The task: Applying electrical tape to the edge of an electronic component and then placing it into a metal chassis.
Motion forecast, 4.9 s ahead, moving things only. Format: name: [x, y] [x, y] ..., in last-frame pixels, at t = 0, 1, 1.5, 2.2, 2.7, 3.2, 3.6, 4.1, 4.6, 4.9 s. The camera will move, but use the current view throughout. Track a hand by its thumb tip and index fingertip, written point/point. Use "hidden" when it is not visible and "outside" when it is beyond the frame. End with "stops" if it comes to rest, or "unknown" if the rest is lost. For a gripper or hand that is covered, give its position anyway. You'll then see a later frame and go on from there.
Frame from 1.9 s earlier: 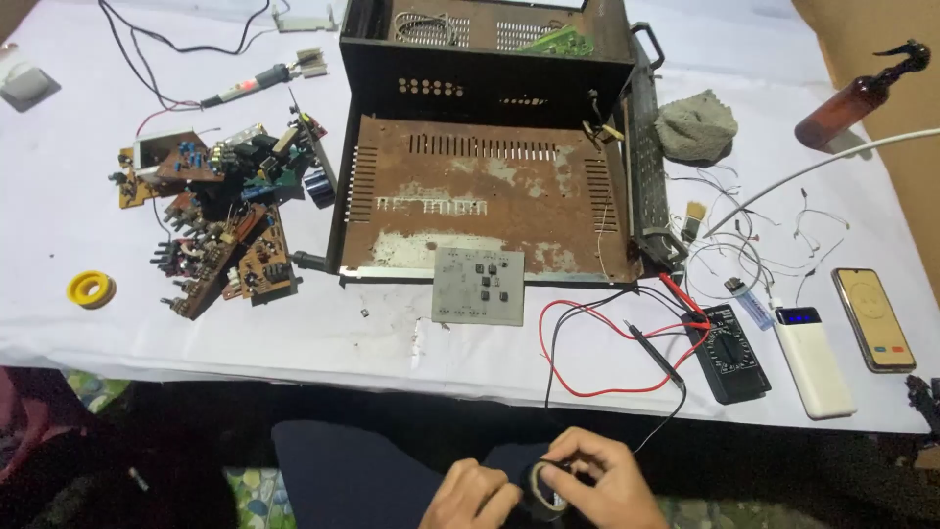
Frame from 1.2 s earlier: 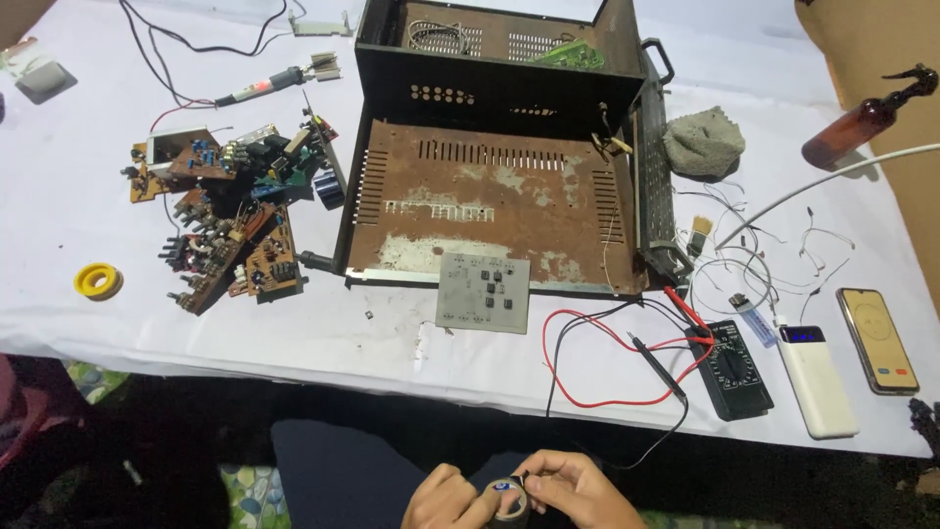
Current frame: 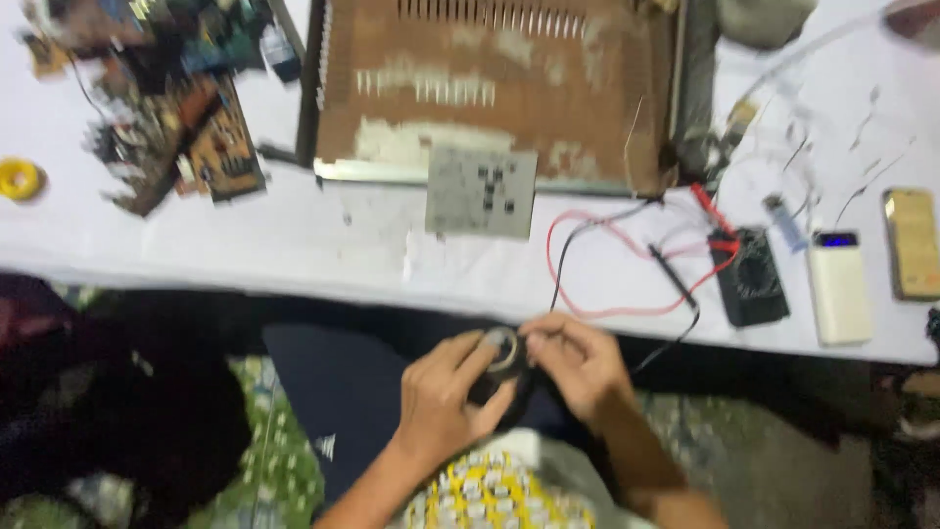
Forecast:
roll of black electrical tape: [504, 353] [494, 316] [483, 324] [468, 334] [475, 348] [487, 362] [491, 340] [494, 371] [490, 388] [485, 408]
left hand: [511, 374]/[499, 341] [521, 344]/[502, 328] [509, 334]/[486, 356] [496, 353]/[476, 348] [499, 370]/[489, 357] [515, 380]/[503, 368] [498, 360]/[489, 349] [512, 392]/[498, 374] [501, 399]/[492, 402] [490, 407]/[492, 417]
right hand: [534, 342]/[522, 339] [527, 320]/[525, 308] [529, 313]/[527, 321] [491, 337]/[520, 348] [502, 318]/[520, 343] [511, 308]/[526, 352] [521, 315]/[533, 354] [523, 332]/[545, 361] [508, 355]/[535, 370] [516, 374]/[526, 332]

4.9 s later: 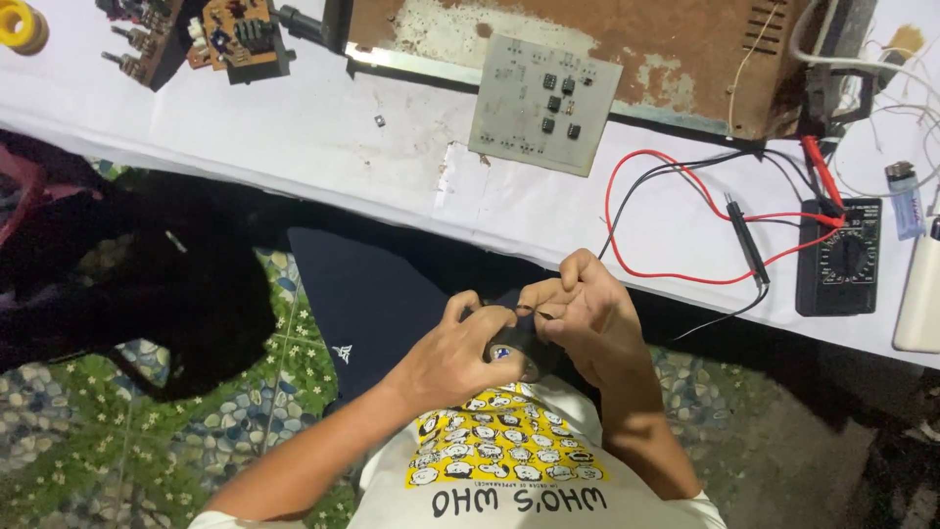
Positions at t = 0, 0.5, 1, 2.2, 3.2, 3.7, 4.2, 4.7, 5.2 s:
roll of black electrical tape: [508, 354] [521, 326] [480, 304] [497, 310] [497, 309] [496, 301] [489, 305] [497, 319] [496, 329]
left hand: [513, 351]/[513, 362] [504, 320]/[499, 330] [522, 323]/[493, 309] [524, 343]/[503, 351] [529, 339]/[498, 335] [515, 322]/[505, 337] [507, 316]/[482, 357] [507, 334]/[493, 362] [495, 360]/[497, 357]
right hand: [550, 328]/[569, 283] [567, 323]/[568, 288] [509, 341]/[507, 314] [548, 291]/[585, 241] [546, 296]/[544, 297] [555, 293]/[548, 291] [557, 306]/[552, 305] [538, 335]/[550, 319] [528, 353]/[536, 335]

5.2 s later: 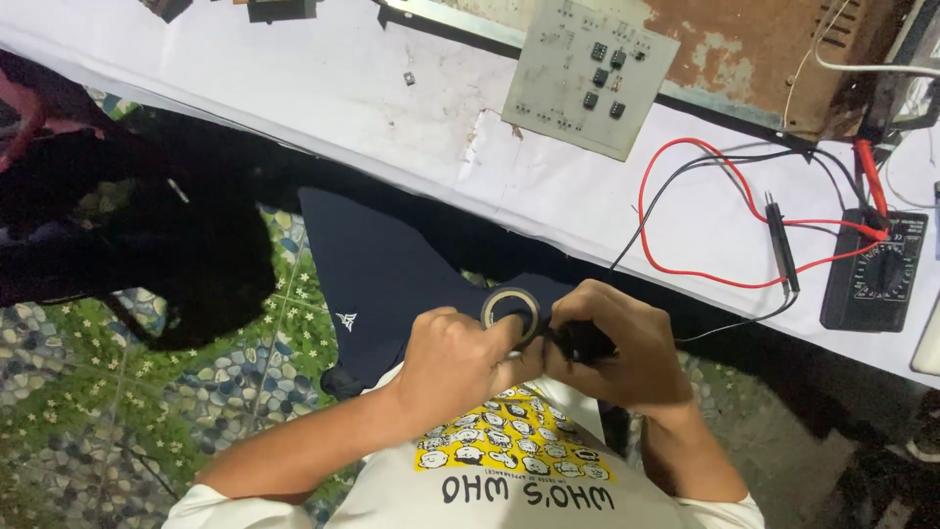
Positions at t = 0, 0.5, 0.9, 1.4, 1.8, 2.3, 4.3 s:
roll of black electrical tape: [510, 314] [501, 320] [481, 322] [499, 344] [438, 292] [439, 287] [487, 303]
left hand: [505, 346]/[508, 343] [522, 340]/[486, 357] [508, 345]/[476, 355] [518, 372]/[501, 373] [447, 302]/[446, 330] [444, 296]/[444, 328] [505, 337]/[504, 332]
right hand: [541, 343]/[553, 326] [542, 340]/[541, 331] [517, 320]/[525, 319] [509, 279]/[513, 280] [549, 265]/[546, 276] [643, 296]/[638, 304] outside

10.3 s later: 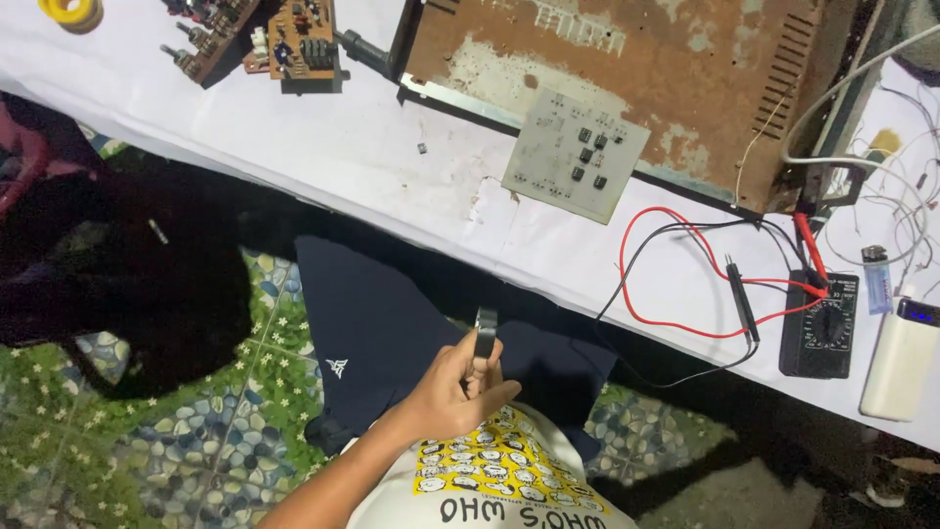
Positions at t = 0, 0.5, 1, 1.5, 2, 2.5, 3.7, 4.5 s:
roll of black electrical tape: [485, 332] [485, 330] [504, 323] [520, 331] [497, 324] [503, 308] [500, 311] [510, 304]
left hand: [519, 384]/[480, 377] [513, 380]/[503, 368] [529, 364]/[512, 371] [551, 393]/[527, 372] [532, 378]/[500, 369] [535, 364]/[522, 351] [533, 355]/[517, 348] [508, 341]/[521, 323]

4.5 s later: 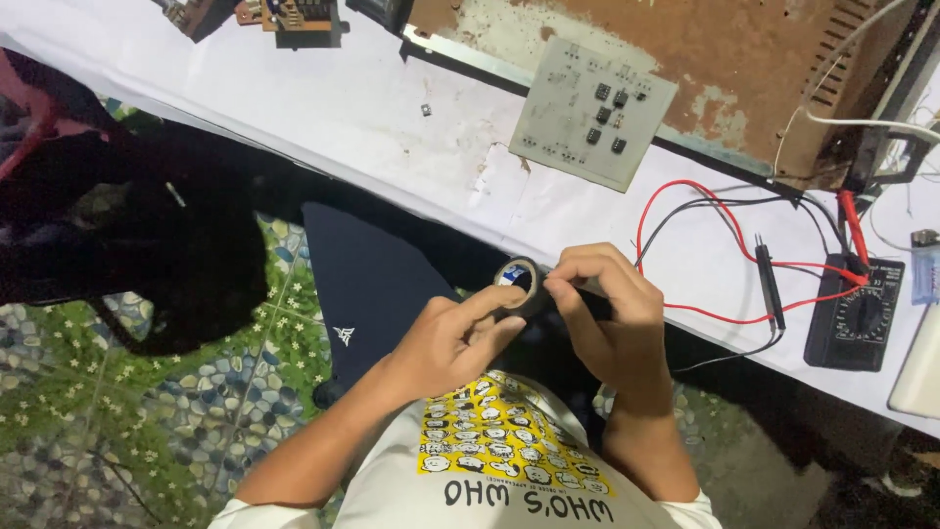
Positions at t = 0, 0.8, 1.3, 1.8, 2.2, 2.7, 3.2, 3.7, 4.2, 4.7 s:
roll of black electrical tape: [515, 284] [505, 225] [507, 121] [529, 42] [531, 46] [528, 45] [532, 40] [533, 32] [535, 30] [531, 38]
left hand: [513, 321]/[527, 303] [548, 260]/[484, 250] [567, 150]/[470, 159] [573, 64]/[483, 92] [567, 42]/[490, 81] [572, 44]/[478, 77] [569, 33]/[486, 73] [568, 30]/[493, 68] [568, 37]/[497, 60] [563, 48]/[495, 77]
right hand: [549, 277]/[548, 282] [630, 229]/[625, 235] [696, 131]/[684, 134] [728, 81]/[718, 87] [689, 85]/[682, 95] [690, 81]/[682, 94] [690, 81]/[683, 95] [685, 81]/[677, 94] [684, 83]/[679, 97] [678, 89]/[672, 100]

